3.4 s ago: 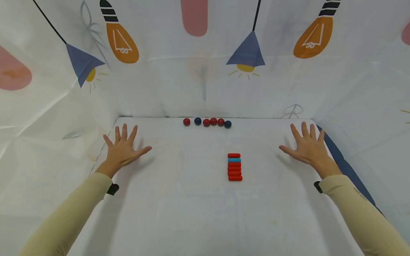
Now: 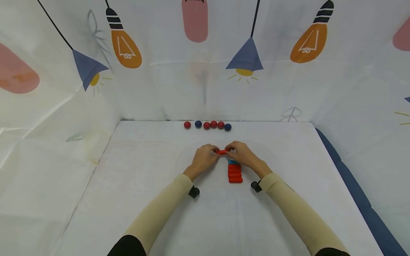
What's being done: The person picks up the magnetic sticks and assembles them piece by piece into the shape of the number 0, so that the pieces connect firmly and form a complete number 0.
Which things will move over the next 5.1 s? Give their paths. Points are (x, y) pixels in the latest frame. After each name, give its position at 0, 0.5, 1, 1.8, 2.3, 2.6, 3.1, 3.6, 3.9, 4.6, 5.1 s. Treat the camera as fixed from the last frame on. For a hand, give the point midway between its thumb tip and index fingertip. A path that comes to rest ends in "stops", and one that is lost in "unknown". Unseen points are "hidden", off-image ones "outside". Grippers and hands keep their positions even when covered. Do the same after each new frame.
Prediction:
red magnetic stick: (222, 152) (213, 154) (211, 153) stops
left hand: (220, 154) (210, 154) (209, 155) (206, 154) (194, 135) (188, 122) (184, 119) (187, 124) (201, 140) (206, 155) (206, 155)
right hand: (227, 153) (216, 155) (213, 154) (210, 154) (210, 154) (211, 154) (211, 154) (210, 154) (210, 154) (222, 130) (228, 127)

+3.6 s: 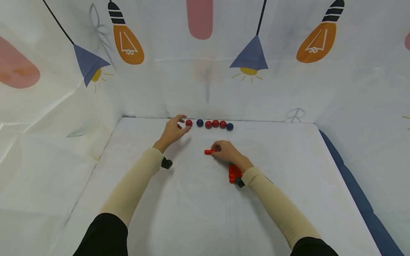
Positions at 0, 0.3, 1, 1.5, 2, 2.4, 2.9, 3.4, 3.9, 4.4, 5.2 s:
dark blue magnetic ball: (229, 127) (229, 127) (229, 127) (229, 128) (231, 129) (232, 133) (225, 146) (224, 150) stops
left hand: (189, 122) (203, 139) (207, 155) (207, 155) (208, 155) (208, 154) (208, 154) (209, 154) (209, 153) (209, 153) (194, 125)
right hand: (212, 154) (212, 153) (225, 130) (230, 126) (232, 129) (234, 133) (227, 147) (225, 151) (224, 152) stops

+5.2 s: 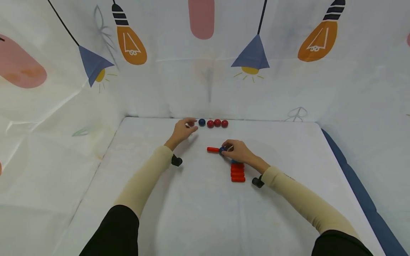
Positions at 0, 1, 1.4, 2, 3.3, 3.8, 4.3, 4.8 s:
red magnetic ball: (191, 123) (191, 122) (190, 125) (195, 138) (203, 150) stops
left hand: (196, 124) (191, 121) (190, 123) (195, 138) (203, 150) stops

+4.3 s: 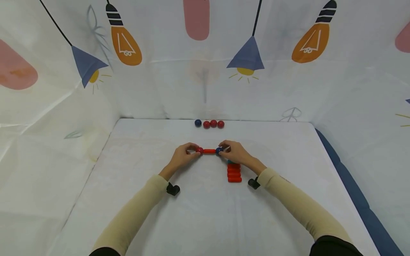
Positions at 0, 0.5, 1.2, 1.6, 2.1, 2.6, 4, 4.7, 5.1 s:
light blue magnetic stick: (233, 162) (233, 162) (233, 162) (234, 162) (234, 160) (234, 160) (227, 158) (213, 158) (208, 156)
right hand: (220, 151) (227, 152) (234, 161) (239, 163) (239, 162) (239, 162) (231, 161) (216, 163) (211, 159)

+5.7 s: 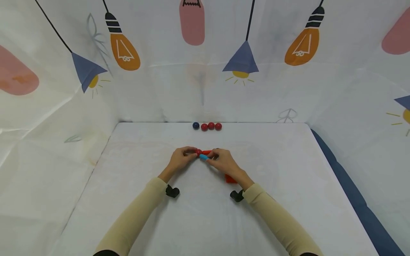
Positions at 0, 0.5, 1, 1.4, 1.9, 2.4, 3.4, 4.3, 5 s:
light blue magnetic stick: (204, 157) (204, 156) (203, 159) (202, 161) (199, 162) stops
right hand: (207, 161) (207, 160) (205, 162) (203, 163) (200, 165) (200, 164) (221, 129) stops

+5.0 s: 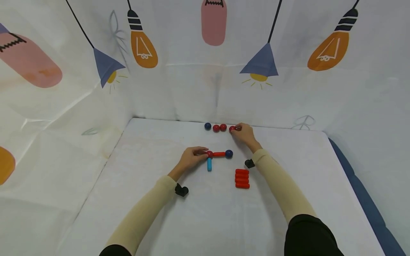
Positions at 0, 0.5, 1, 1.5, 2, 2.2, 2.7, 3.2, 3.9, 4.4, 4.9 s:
red magnetic ball: (233, 129) (238, 134) (241, 140) (230, 150) (219, 163) (217, 166) (212, 170) (210, 174) stops
right hand: (235, 130) (241, 134) (244, 140) (232, 151) (220, 164) (218, 168) (213, 172) (211, 176) (213, 175) (227, 169) (240, 169)

